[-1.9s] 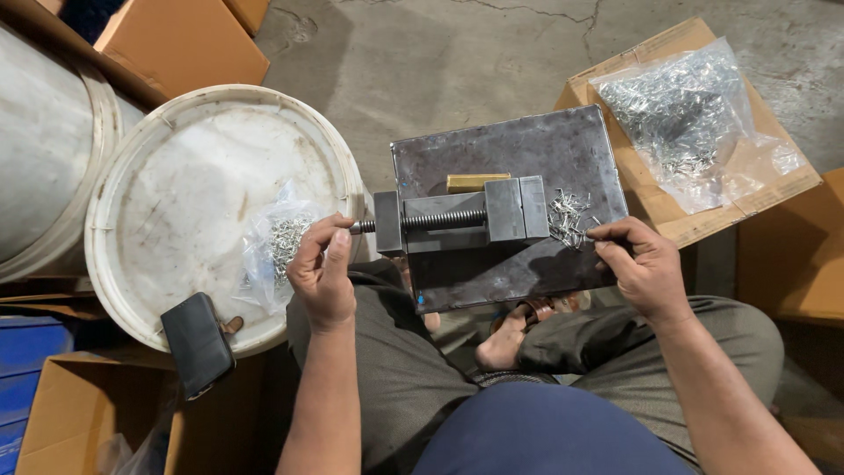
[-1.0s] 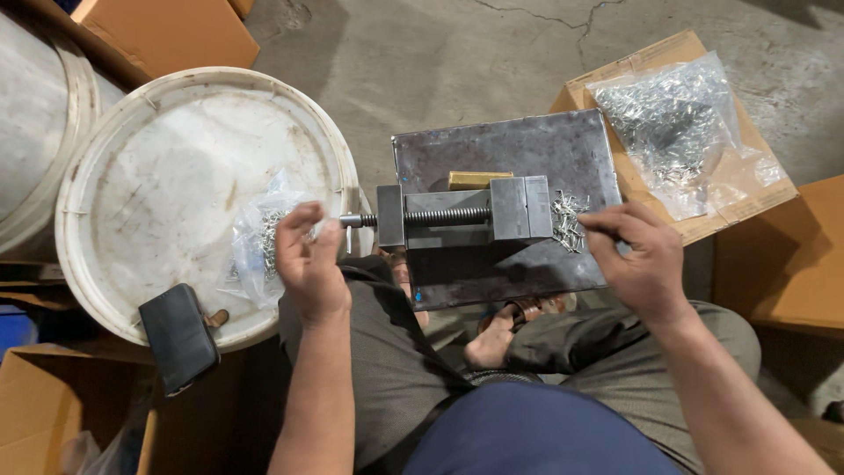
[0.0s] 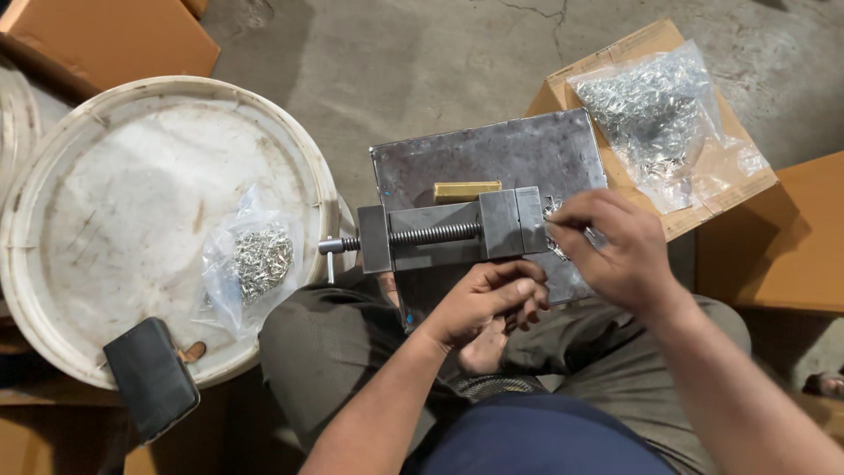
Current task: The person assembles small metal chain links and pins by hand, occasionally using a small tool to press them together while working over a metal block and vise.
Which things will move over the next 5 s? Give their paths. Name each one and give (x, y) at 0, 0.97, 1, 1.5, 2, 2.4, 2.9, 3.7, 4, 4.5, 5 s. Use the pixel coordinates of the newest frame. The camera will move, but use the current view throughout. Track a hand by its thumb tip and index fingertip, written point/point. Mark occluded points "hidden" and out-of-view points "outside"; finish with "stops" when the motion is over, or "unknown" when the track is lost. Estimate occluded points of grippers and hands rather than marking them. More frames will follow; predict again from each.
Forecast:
small metal pin: (545, 220) (520, 232) stops
small metal pin: hidden hidden hidden (566, 253) (562, 255) (564, 259) (579, 235) (520, 204) stops
left hand: (528, 283)/(543, 283) (525, 287)/(540, 279) (524, 288)/(538, 280) (523, 294)/(533, 284) (548, 280)/(541, 255) (557, 260)/(559, 272) (559, 251)/(568, 256) (589, 281)/(589, 284) (571, 290)/(571, 283) (564, 287)/(564, 285) (577, 285)/(566, 256)
right hand: (557, 229)/(559, 220) (589, 242)/(589, 229) (594, 244)/(594, 231) (568, 261)/(573, 252) (575, 249)/(569, 255) (576, 258)/(569, 259) (583, 242)/(586, 237) (532, 213)/(531, 199) (594, 213)/(592, 202) (577, 247)/(579, 235) (598, 243)/(593, 241)

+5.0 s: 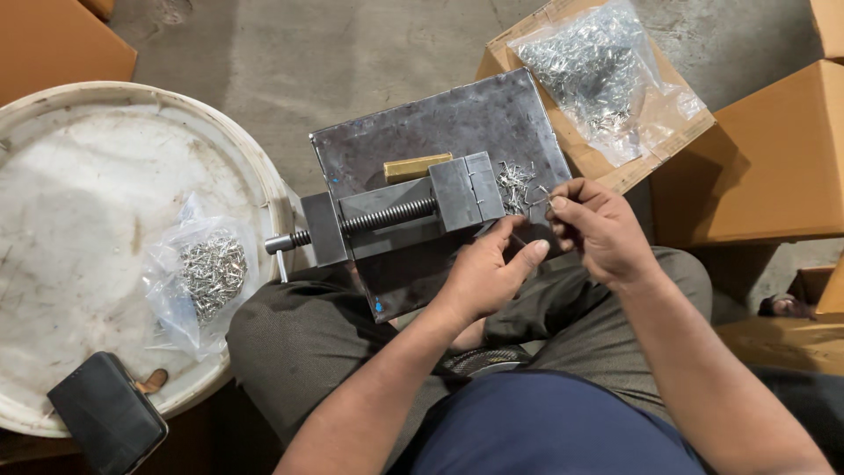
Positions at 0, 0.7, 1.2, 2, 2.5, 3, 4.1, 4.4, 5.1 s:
small metal pin: (546, 194) (528, 225) (524, 228) (522, 225) (538, 207) (525, 167) (472, 171) (472, 172) hidden
left hand: (543, 246)/(529, 220) (523, 230)/(533, 239) (522, 231)/(528, 243) (524, 233)/(523, 243) (525, 235)/(521, 244) (532, 234)/(526, 244) stops
right hand: (558, 202)/(553, 201) (535, 231)/(531, 229) (532, 234)/(525, 226) (533, 233)/(520, 226) (548, 216)/(544, 202) (535, 176)/(534, 157) (486, 162)/(459, 156) (487, 160)/(462, 156) (506, 155)/(489, 142)

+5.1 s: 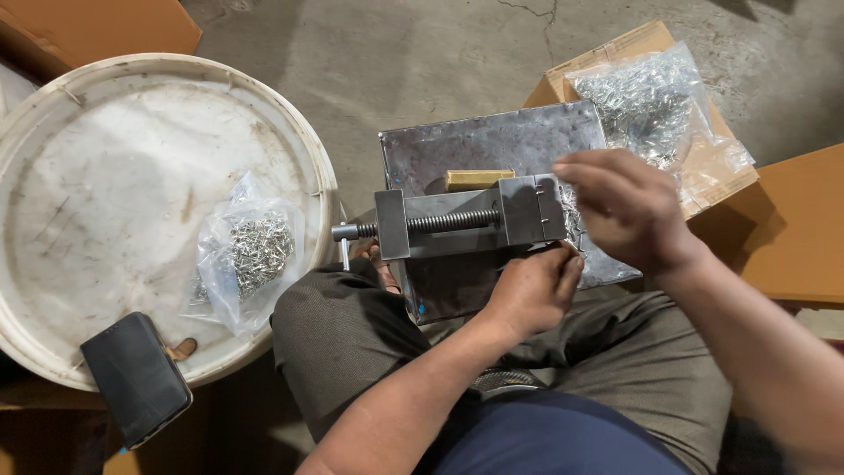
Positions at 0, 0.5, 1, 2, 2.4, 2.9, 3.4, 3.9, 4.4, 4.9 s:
small metal pin: hidden (581, 267) (597, 230) (536, 190) (535, 190) (535, 190) (535, 190) hidden hidden hidden
small metal pin: hidden hidden hidden hidden (576, 254) (579, 265) (588, 258) (541, 191) (541, 189) hidden
left hand: (582, 262)/(576, 268) (576, 267)/(577, 282) (578, 261)/(579, 272) (591, 267)/(588, 280) (584, 259)/(587, 272) (572, 260)/(581, 268) (578, 260)/(584, 273) (601, 277)/(597, 285) (604, 277)/(599, 284) (597, 281)/(595, 281)
right hand: (574, 181)/(562, 167) (591, 279)/(583, 261) (606, 235)/(602, 224) (549, 194)/(545, 181) (593, 254)/(585, 238) (588, 270)/(589, 265) (599, 257)/(598, 252) (552, 191)/(556, 180) (552, 193)/(553, 182) (607, 187)/(609, 176)

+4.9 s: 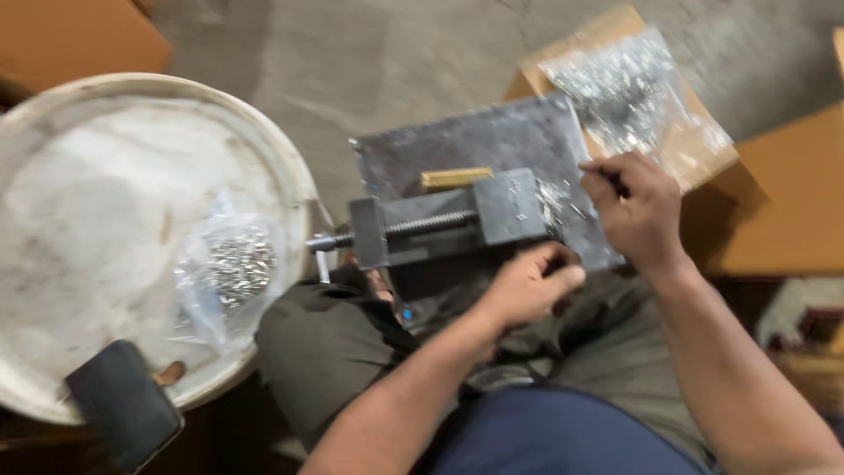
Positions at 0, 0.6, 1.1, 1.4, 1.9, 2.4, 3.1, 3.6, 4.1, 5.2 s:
small metal pin: hidden (563, 206) (569, 250) (576, 260) (544, 203) (520, 191) (517, 193) hidden hidden hidden
left hand: (583, 274)/(582, 273) (577, 276)/(576, 276) (577, 266)/(584, 270) (580, 278)/(577, 283) (587, 298)/(572, 300) (591, 303)/(577, 293) (587, 345)/(574, 321) (310, 229)/(318, 227) (322, 254)/(303, 238) (326, 222)/(322, 219)
right hand: (585, 180)/(587, 168) (573, 209)/(576, 201) (583, 250)/(579, 244) (590, 267)/(587, 258) (555, 207)/(559, 196) (530, 195)/(535, 187) (561, 196)/(560, 183) (572, 215)/(573, 203) (564, 219)/(566, 208) (560, 222)/(563, 212)

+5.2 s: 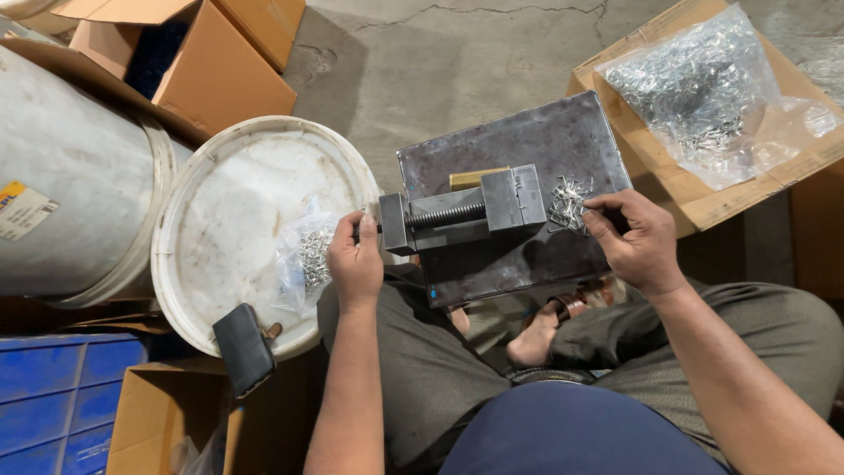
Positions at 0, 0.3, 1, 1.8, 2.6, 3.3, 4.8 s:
small metal pin: hidden hidden hidden hidden (590, 216) (574, 261) hidden
left hand: (369, 217)/(369, 215) (363, 216)/(373, 219) (367, 214)/(368, 216) (535, 280)/(530, 275) (564, 262)/(555, 238) (570, 270)/(558, 246) (563, 285)/(567, 276)
right hand: (584, 215)/(588, 206) (585, 215)/(587, 206) (587, 213)/(590, 203) (558, 240)/(563, 235) (595, 235)/(596, 214) (594, 252)/(589, 259) (576, 170)/(573, 156)

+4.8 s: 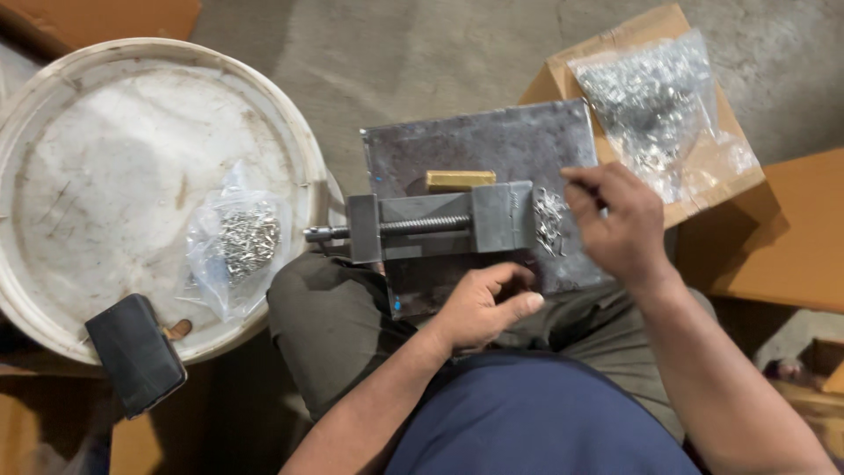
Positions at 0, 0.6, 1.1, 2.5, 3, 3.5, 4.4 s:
small metal pin: hidden (546, 207) (544, 253) (518, 187) (500, 195) hidden hidden
small metal pin: hidden hidden hidden hidden (574, 210) (567, 232) (533, 293)
left hand: (536, 302)/(535, 289) (530, 293)/(529, 284) (545, 284)/(536, 252) (537, 298)/(528, 287) (529, 298)/(518, 287) (541, 294)/(533, 270) (520, 287)/(525, 298)
right hand: (569, 189)/(567, 174) (566, 214)/(568, 208) (564, 256)/(559, 258) (528, 193)/(526, 181) (580, 220)/(582, 207) (580, 233)/(576, 234) (547, 293)/(545, 291)

